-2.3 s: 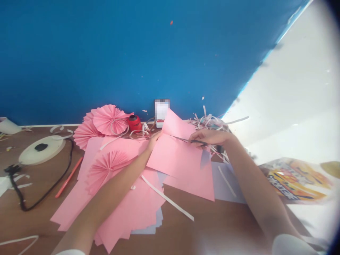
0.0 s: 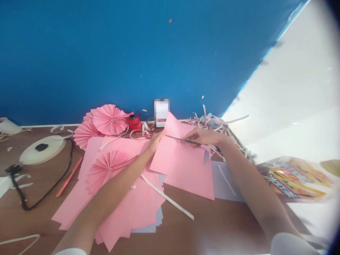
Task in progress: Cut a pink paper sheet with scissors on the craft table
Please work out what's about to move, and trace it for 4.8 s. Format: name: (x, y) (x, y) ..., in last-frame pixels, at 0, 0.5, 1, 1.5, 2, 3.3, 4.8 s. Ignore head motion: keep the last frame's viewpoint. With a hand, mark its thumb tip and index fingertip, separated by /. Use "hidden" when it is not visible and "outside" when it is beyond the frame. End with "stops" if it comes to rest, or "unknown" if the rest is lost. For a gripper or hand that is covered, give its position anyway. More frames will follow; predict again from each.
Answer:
large pink paper sheet: hidden (178, 157) (179, 157) (181, 156) (181, 157) (181, 158) (173, 180)
small pink paper offcut: hidden (178, 128) (178, 128) (180, 126) (181, 128) (182, 129) (188, 148)
scissors: (189, 142) (189, 142) (189, 141) (190, 139) (190, 141) (190, 142) (182, 127)
right hand: (189, 145)/(183, 145) (189, 145)/(183, 144) (191, 144)/(184, 142) (192, 142)/(185, 141) (192, 143)/(185, 142) (193, 146)/(190, 145) (186, 137)/(182, 129)

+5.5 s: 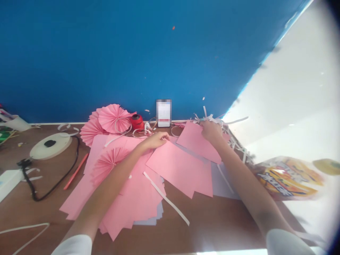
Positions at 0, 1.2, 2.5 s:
large pink paper sheet: (176, 166) (175, 163) (172, 154)
left hand: (166, 142)/(169, 141) (168, 143)/(167, 143) (164, 132)/(163, 117)

